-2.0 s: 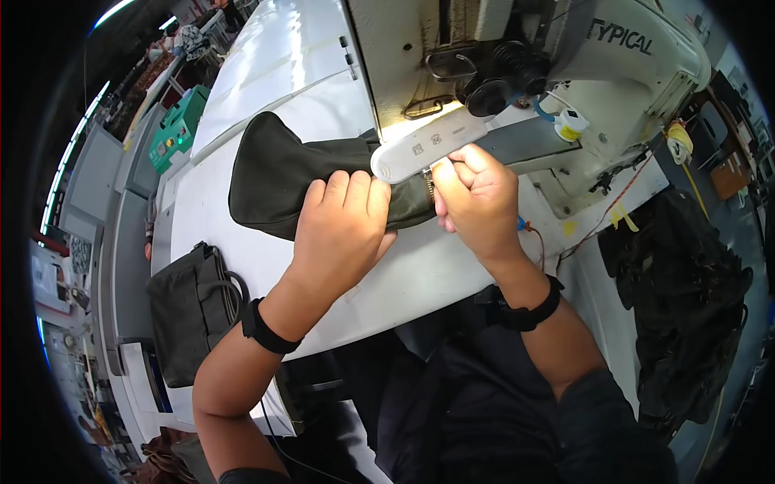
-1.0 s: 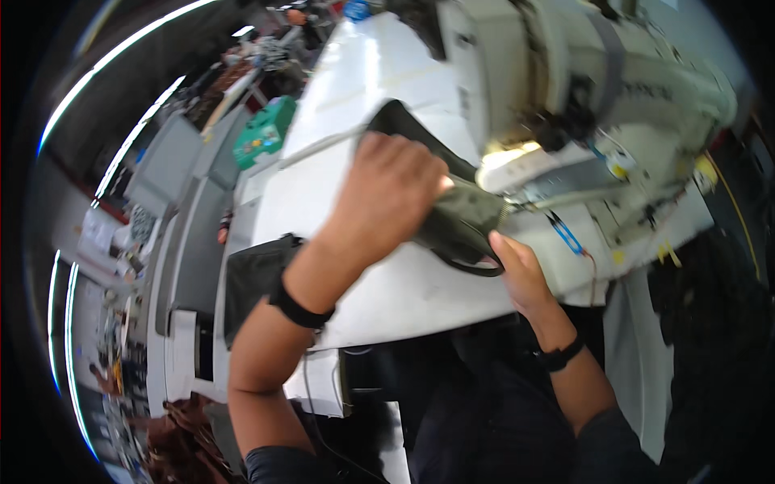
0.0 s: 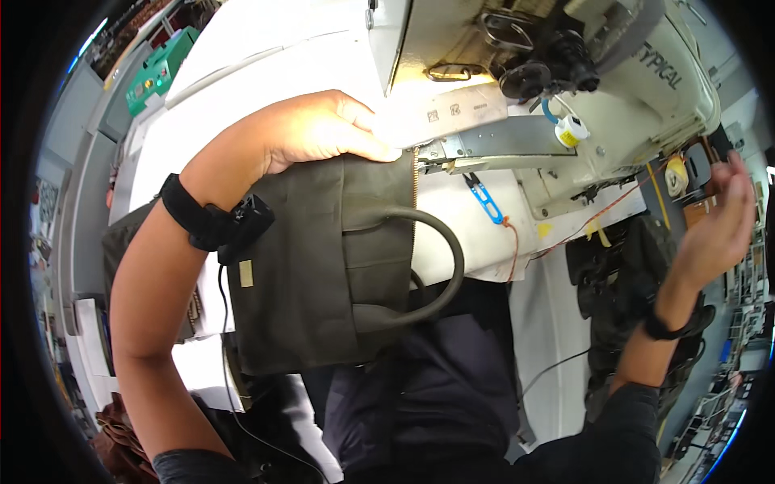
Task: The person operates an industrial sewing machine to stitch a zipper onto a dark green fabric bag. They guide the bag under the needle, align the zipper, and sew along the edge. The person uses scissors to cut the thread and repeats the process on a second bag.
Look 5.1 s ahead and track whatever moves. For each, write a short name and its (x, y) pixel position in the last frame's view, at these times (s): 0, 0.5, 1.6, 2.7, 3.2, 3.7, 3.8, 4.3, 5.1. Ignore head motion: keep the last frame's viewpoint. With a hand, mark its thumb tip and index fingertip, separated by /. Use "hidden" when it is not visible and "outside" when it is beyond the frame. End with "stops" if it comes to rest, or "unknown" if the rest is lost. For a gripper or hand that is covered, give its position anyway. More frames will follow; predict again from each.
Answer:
dark green zippered fabric bag: (321, 260) (321, 263) (347, 268) (344, 264) (340, 267) (337, 270) (342, 274) (347, 272) (351, 277)
left hand: (390, 154)/(395, 143) (384, 164)/(387, 157) (389, 154)/(392, 143) (382, 157)/(385, 140) (391, 152)/(397, 135) (378, 147)/(390, 128) (385, 147)/(396, 129) (365, 152)/(362, 155) (382, 150)/(381, 137)
right hand: (734, 175)/(723, 152) (699, 64)/(690, 75) (714, 114)/(704, 114) unknown

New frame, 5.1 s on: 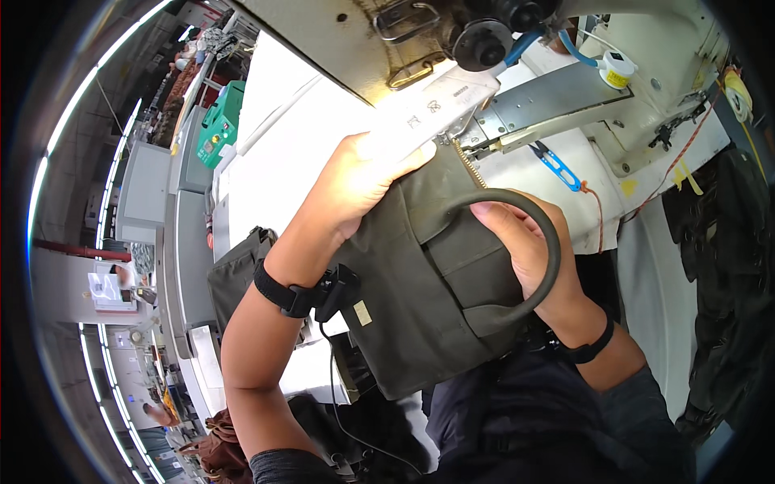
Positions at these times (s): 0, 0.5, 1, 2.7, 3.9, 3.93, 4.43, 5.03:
dark green zippered fabric bag: (426, 276) (433, 273) (429, 268) (424, 263) (430, 252) (429, 251) (438, 251) (405, 255)
left hand: (429, 151)/(429, 136) (423, 140)/(434, 131) (423, 133)/(431, 130) (366, 154)/(385, 116) (482, 309)/(491, 306) (482, 310)/(490, 307) (477, 306)/(491, 304) (502, 264)/(528, 215)
right hand: (480, 209)/(469, 211) (486, 229)/(485, 238) (480, 226)/(506, 258) (519, 267)/(514, 266) (505, 295)/(498, 312) (504, 296)/(498, 313) (494, 291)/(514, 309) (505, 284)/(502, 305)

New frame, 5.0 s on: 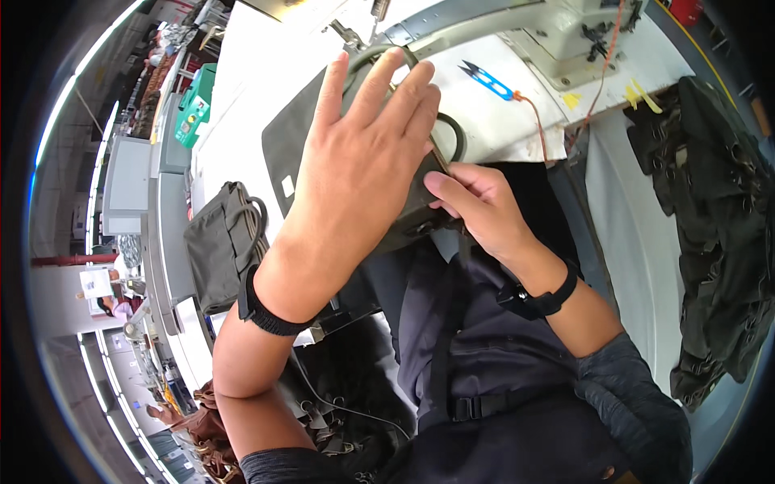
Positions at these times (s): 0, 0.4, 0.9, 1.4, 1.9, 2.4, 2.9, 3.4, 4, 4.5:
dark green zippered fabric bag: (333, 157) (347, 160) (344, 138) (337, 130) (325, 119) (319, 110) (306, 103) (303, 95) (297, 100) (292, 102)
left hand: (415, 147)/(425, 93) (332, 193)/(312, 165) (445, 214)/(386, 141) (439, 185)/(385, 117) (420, 155)/(372, 97) (406, 139)/(370, 92) (383, 111)/(353, 76) (389, 107)/(355, 66) (358, 92)/(356, 76) (357, 87)/(354, 72)
right hand: (431, 178)/(436, 205) (429, 178)/(416, 196) (428, 191)/(414, 200) (419, 164)/(419, 186) (404, 135)/(409, 159) (395, 121)/(404, 143) (380, 87)/(391, 115) (388, 74)/(381, 86) (379, 76)/(370, 81) (371, 68)/(364, 82)

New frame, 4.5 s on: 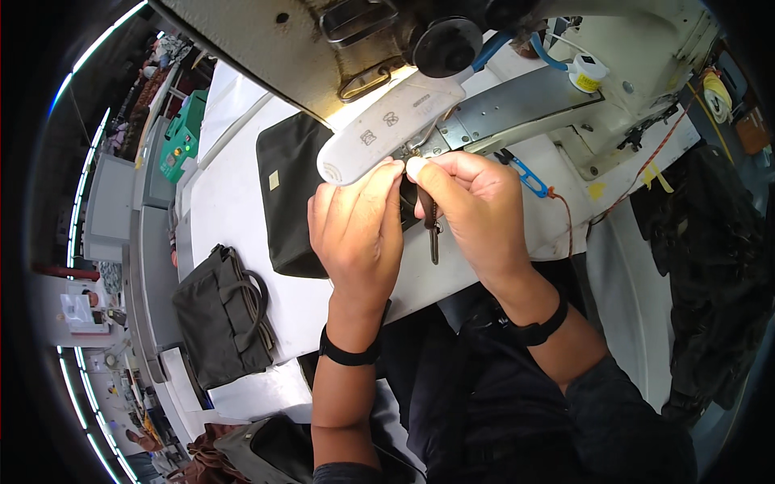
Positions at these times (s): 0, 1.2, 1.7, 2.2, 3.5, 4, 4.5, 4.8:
dark green zippered fabric bag: (315, 194) (316, 185) (324, 172) (306, 178) (320, 188) (312, 185) (298, 186) (312, 167)
left hand: (394, 180)/(396, 165) (382, 172)/(389, 153) (405, 165)/(410, 150) (398, 178)/(398, 167) (390, 163)/(394, 152) (394, 170)/(395, 158) (397, 178)/(394, 168) (402, 175)/(402, 151)
right hand: (418, 164)/(407, 178) (478, 176)/(476, 155) unknown

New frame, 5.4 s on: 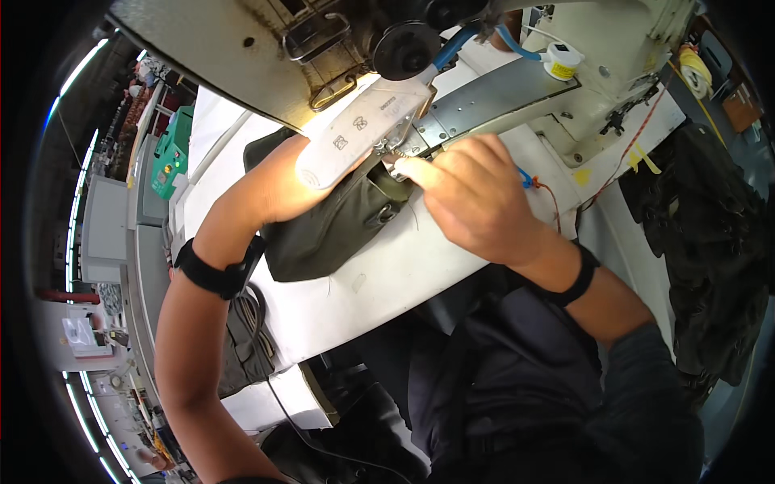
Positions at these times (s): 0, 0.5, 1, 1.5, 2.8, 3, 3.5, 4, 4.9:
dark green zippered fabric bag: (327, 224) (379, 277) (388, 273) (383, 276) (406, 284) (405, 284) (406, 277) (411, 271) (410, 270)
left hand: (365, 149)/(372, 144) (373, 173)/(370, 176) (378, 166)/(386, 182) (381, 168)/(378, 184) (388, 199)/(384, 177) (394, 197)/(390, 171) (394, 178)/(390, 161) (399, 173)/(387, 154) (399, 173)/(382, 155)
right hand: (427, 185)/(408, 166) (444, 151)/(427, 146) (448, 144)/(428, 136) (464, 189)/(456, 160) (422, 190)/(396, 186) (425, 186)/(400, 183) (422, 179)/(410, 179) (436, 144)/(454, 96) (429, 145)/(412, 121)

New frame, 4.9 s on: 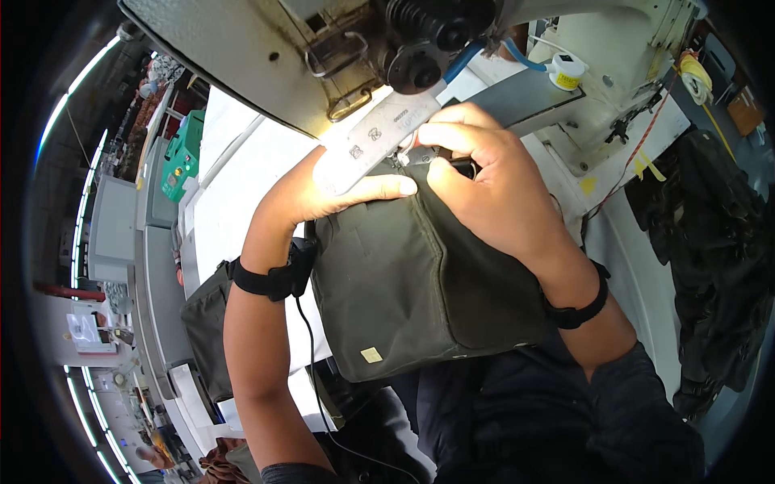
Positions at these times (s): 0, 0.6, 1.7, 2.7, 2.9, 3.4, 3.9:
dark green zippered fabric bag: (418, 278) (421, 272) (431, 265) (379, 256) (326, 234) (331, 224) (321, 207)
left hand: (408, 183)/(392, 166) (416, 175)/(394, 161) (411, 179)/(379, 171) (352, 305)/(376, 234) (314, 274)/(331, 210) (421, 254)/(397, 175) (386, 230)/(408, 186)
right hand: (437, 157)/(420, 134) (430, 149)/(443, 152) (417, 155)/(440, 145) (428, 207)/(425, 203) (411, 231)/(409, 229) (429, 229)/(419, 219) (425, 161)/(435, 156)

